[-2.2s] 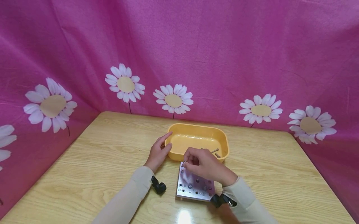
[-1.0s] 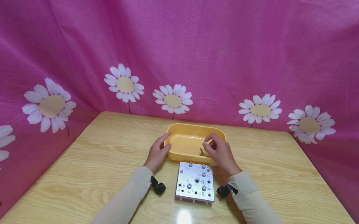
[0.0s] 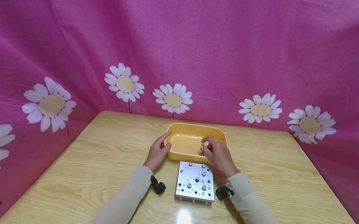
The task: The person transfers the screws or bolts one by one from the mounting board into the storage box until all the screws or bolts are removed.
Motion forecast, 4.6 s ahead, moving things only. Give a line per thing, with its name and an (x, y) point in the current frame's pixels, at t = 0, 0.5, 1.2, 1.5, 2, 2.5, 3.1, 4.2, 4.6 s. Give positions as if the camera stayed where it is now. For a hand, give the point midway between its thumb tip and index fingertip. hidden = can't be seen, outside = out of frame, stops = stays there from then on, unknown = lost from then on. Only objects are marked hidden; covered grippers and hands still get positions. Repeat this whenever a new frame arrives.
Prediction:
right hand: (203, 143) (204, 142) (204, 140) (200, 141) (190, 155) (184, 169) (184, 169) stops

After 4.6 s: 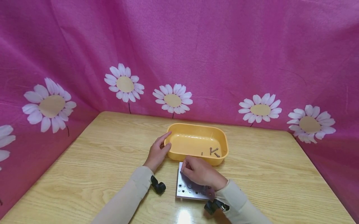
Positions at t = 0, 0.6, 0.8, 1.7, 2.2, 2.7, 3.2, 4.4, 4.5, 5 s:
small metal screw: (182, 172) (180, 170) (180, 170) (181, 170) (181, 168) (186, 158) (195, 149) (203, 143) (204, 151) hidden
right hand: (185, 166) (182, 167) (183, 167) (183, 167) (183, 165) (187, 157) (197, 147) (203, 141) stops

